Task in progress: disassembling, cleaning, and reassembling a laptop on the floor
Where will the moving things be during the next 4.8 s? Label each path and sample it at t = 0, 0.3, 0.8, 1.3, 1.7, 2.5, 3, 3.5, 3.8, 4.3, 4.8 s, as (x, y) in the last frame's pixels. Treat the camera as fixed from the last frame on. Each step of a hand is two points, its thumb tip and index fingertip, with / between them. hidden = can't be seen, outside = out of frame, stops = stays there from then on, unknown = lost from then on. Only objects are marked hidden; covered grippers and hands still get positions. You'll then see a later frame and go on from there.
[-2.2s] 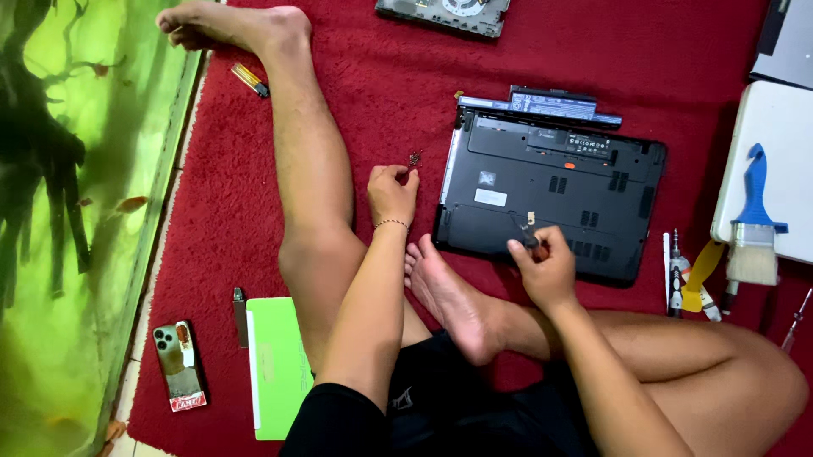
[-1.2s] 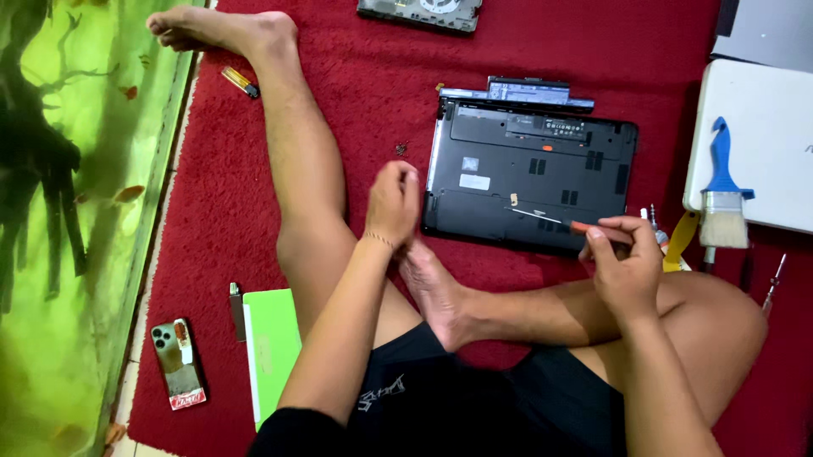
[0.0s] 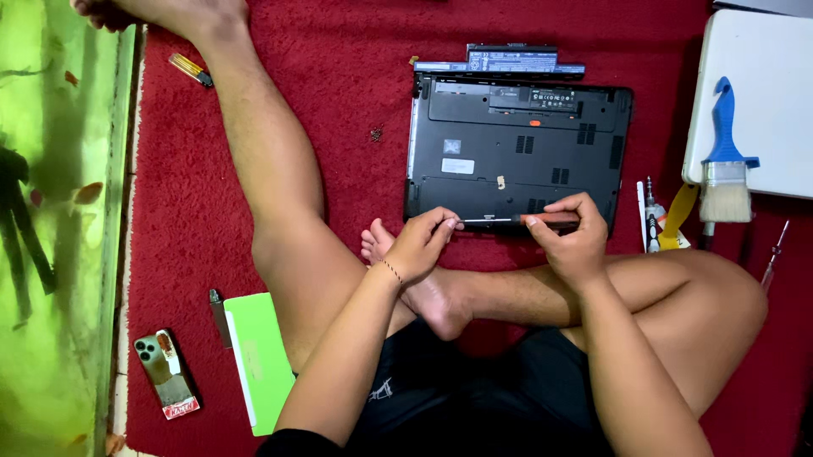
orange-handled screwdriver: (522, 220) (523, 221) (515, 225) (492, 221) (434, 220) hidden hidden hidden hidden hidden hidden
small screw: (460, 222) (460, 223) (460, 227) (443, 219) (401, 220) hidden hidden hidden hidden hidden hidden
left hand: (452, 221)/(461, 225) (451, 220)/(461, 224) (455, 224)/(460, 225) (407, 202)/(404, 202) (410, 217)/(410, 212) (407, 224)/(409, 198) (424, 223)/(400, 161) (418, 218)/(398, 161) (426, 224)/(423, 187) (425, 220)/(432, 204) (422, 223)/(424, 214)
right hand: (525, 216)/(545, 210) (524, 218)/(544, 211) (528, 226)/(545, 217) (493, 224)/(511, 215) (435, 221)/(442, 219) (402, 226)/(418, 216) (398, 214)/(412, 193) (411, 204)/(425, 196) (395, 218)/(417, 197) (413, 214)/(424, 204) (414, 216)/(425, 203)

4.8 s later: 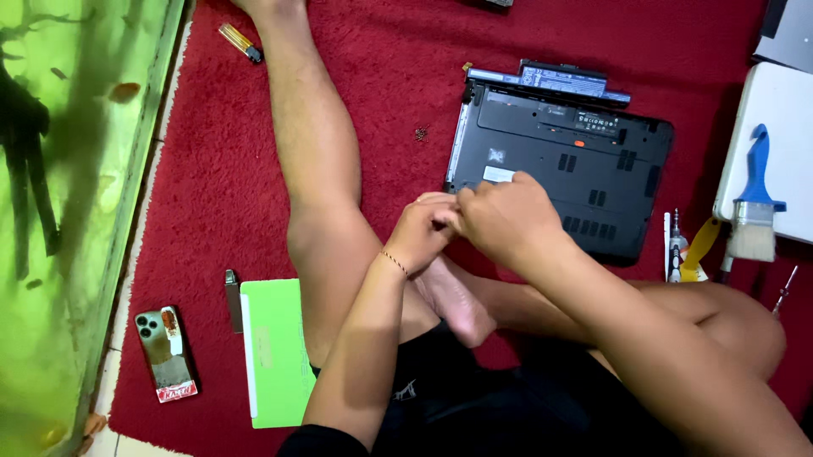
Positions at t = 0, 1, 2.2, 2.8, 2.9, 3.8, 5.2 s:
orange-handled screwdriver: hidden hidden (597, 244) (578, 245) (580, 246) (568, 250) hidden
left hand: (458, 226)/(462, 217) (436, 214)/(446, 190) (505, 220)/(507, 214) (519, 242)/(518, 229) (519, 243)/(520, 226) (501, 247)/(510, 237) (542, 243)/(569, 183)
right hand: (458, 217)/(470, 206) (462, 215)/(456, 209) (606, 248)/(622, 238) (587, 251)/(601, 237) (591, 251)/(606, 238) (569, 256)/(578, 250) (554, 239)/(575, 231)

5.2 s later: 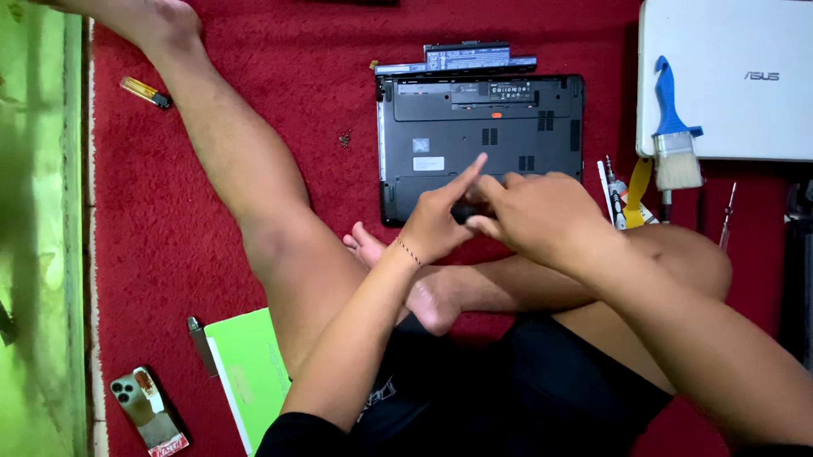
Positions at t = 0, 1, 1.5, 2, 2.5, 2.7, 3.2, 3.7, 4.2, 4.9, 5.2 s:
orange-handled screwdriver: hidden hidden hidden hidden hidden hidden hidden (521, 218) (567, 190) (555, 202) (556, 201)
left hand: (477, 221)/(483, 159) (489, 228)/(493, 213) (488, 229)/(495, 214) (487, 232)/(498, 214) (486, 225)/(492, 207) (483, 223)/(487, 209) (433, 191)/(437, 164) (352, 139)/(347, 135) (353, 130)/(347, 129) (482, 204)/(486, 204) (483, 202)/(487, 201)
right hand: (477, 217)/(499, 203) (489, 222)/(503, 213) (494, 223)/(501, 218) (494, 218)/(512, 218) (489, 218)/(505, 209) (486, 215)/(500, 210) (498, 225)/(485, 218) (533, 232)/(542, 216) (588, 201)/(599, 188) (568, 205)/(578, 193) (569, 202)/(578, 190)

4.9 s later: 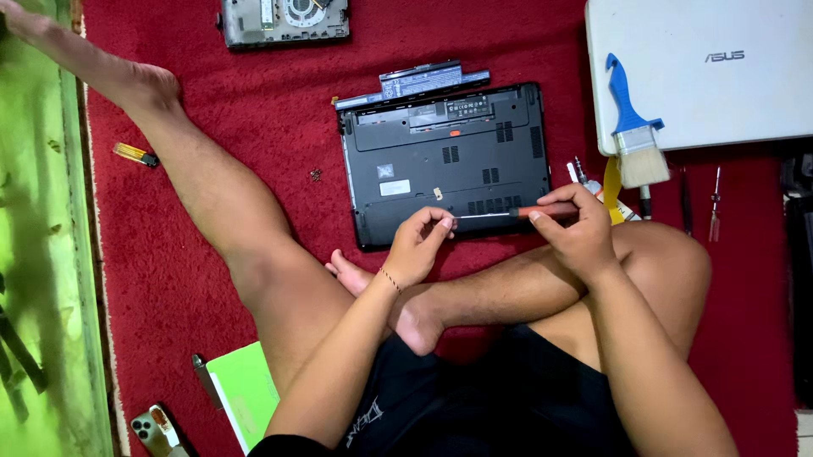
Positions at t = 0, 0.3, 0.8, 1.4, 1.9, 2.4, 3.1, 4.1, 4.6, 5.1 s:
orange-handled screwdriver: (518, 212) (519, 210) (519, 216) (587, 212) (571, 214) hidden hidden hidden hidden hidden
left hand: (448, 221)/(453, 221) (448, 220)/(454, 218) (456, 224)/(458, 223) (522, 227)/(531, 214) (519, 228)/(530, 214) (573, 223)/(573, 165) (581, 220)/(593, 150) (579, 226)/(600, 155) (566, 219)/(582, 161) (578, 220)/(589, 197)
right hand: (530, 213)/(539, 200) (531, 211)/(538, 198) (536, 216)/(543, 201) (590, 217)/(600, 212) (575, 221)/(590, 217) (561, 209)/(588, 200) (569, 197)/(589, 196) (577, 204)/(594, 196) (576, 209)/(596, 200) (581, 215)/(599, 198)

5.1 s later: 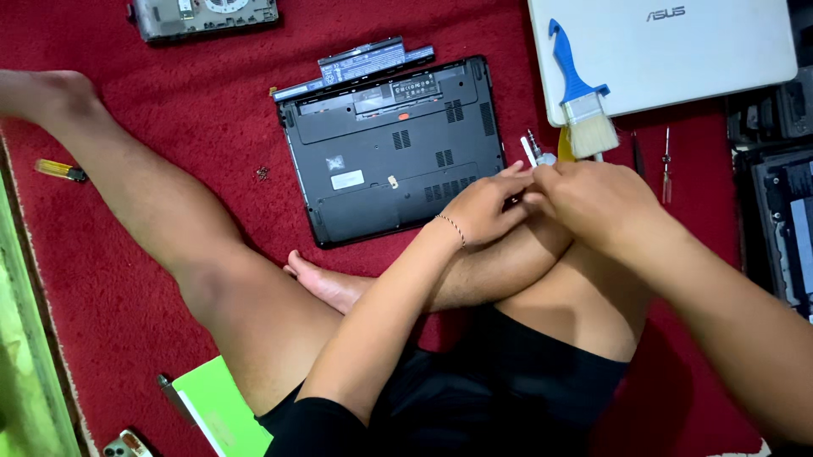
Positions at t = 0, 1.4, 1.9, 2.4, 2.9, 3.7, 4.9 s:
orange-handled screwdriver: hidden (423, 183) (409, 182) (417, 199) (411, 199) (412, 203) (285, 205)
left hand: (532, 206)/(542, 183) (266, 191)/(268, 187) (264, 187)/(263, 187) (325, 215)/(333, 216) (345, 216)/(347, 208) (347, 222)/(347, 212) (310, 222)/(313, 208)
right hand: (534, 201)/(550, 183) (442, 181)/(436, 196) (421, 191)/(425, 181) (418, 203)/(434, 190) (416, 199)/(430, 188) (417, 206)/(428, 192) (294, 203)/(300, 196)

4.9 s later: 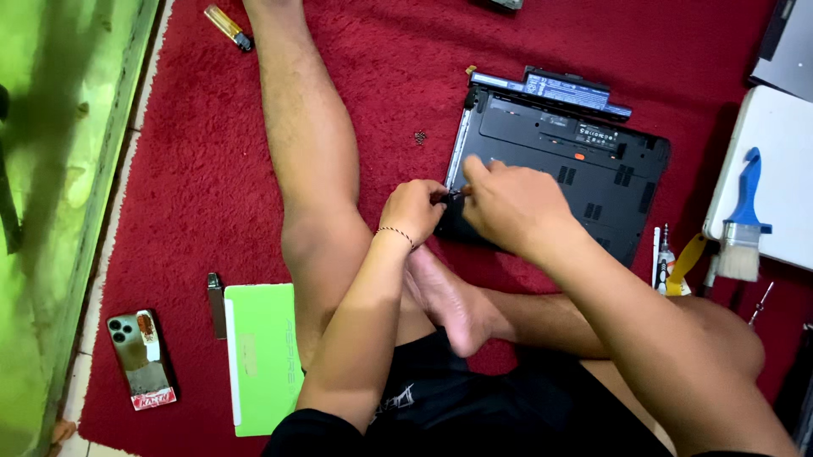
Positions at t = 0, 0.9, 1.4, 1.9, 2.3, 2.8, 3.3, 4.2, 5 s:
orange-handled screwdriver: (462, 192) hidden hidden hidden hidden hidden hidden (551, 255) (550, 235)
left hand: (441, 206)/(446, 193) (458, 199)/(452, 137) (482, 207)/(457, 129) (464, 199)/(467, 162) (471, 202)/(470, 187) (474, 193)/(472, 174) (416, 181)/(411, 160) (416, 155)/(414, 154) (488, 221)/(492, 218)
right hand: (472, 194)/(482, 191) (451, 181)/(471, 168) (470, 175)/(486, 184) (462, 191)/(476, 176) (472, 193)/(478, 188) (469, 184)/(486, 181) (478, 189)/(472, 185) (562, 266)/(567, 250) (559, 240)/(571, 232)

